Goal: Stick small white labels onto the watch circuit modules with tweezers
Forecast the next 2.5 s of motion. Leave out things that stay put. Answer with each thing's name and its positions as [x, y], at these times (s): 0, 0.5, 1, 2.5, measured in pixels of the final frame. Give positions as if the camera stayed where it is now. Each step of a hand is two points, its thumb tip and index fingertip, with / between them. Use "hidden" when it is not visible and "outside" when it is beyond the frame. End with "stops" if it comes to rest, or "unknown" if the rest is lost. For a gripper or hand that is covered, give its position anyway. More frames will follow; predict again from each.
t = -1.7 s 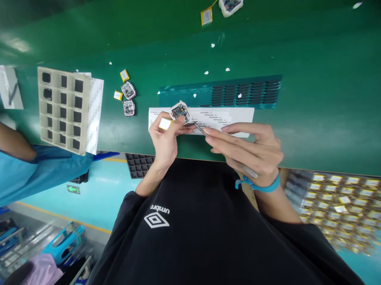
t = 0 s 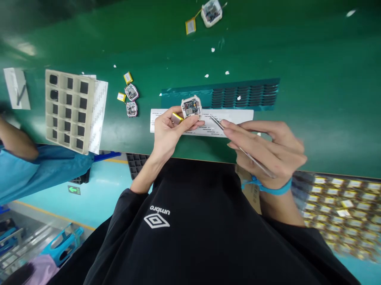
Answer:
white watch circuit module with yellow battery: [191, 107] [163, 56] [143, 20] [143, 20]
white watch circuit module with yellow battery: [211, 13] [211, 13] [217, 13] [216, 134]
metal tweezers: [241, 147] [263, 151] [259, 150] [243, 147]
left hand: [204, 116]/[192, 114] [173, 24]/[164, 1] [205, 10]/[196, 7] [217, 132]/[231, 121]
right hand: [227, 137]/[223, 130] [247, 139]/[245, 134] [239, 140]/[240, 128] [228, 135]/[220, 132]

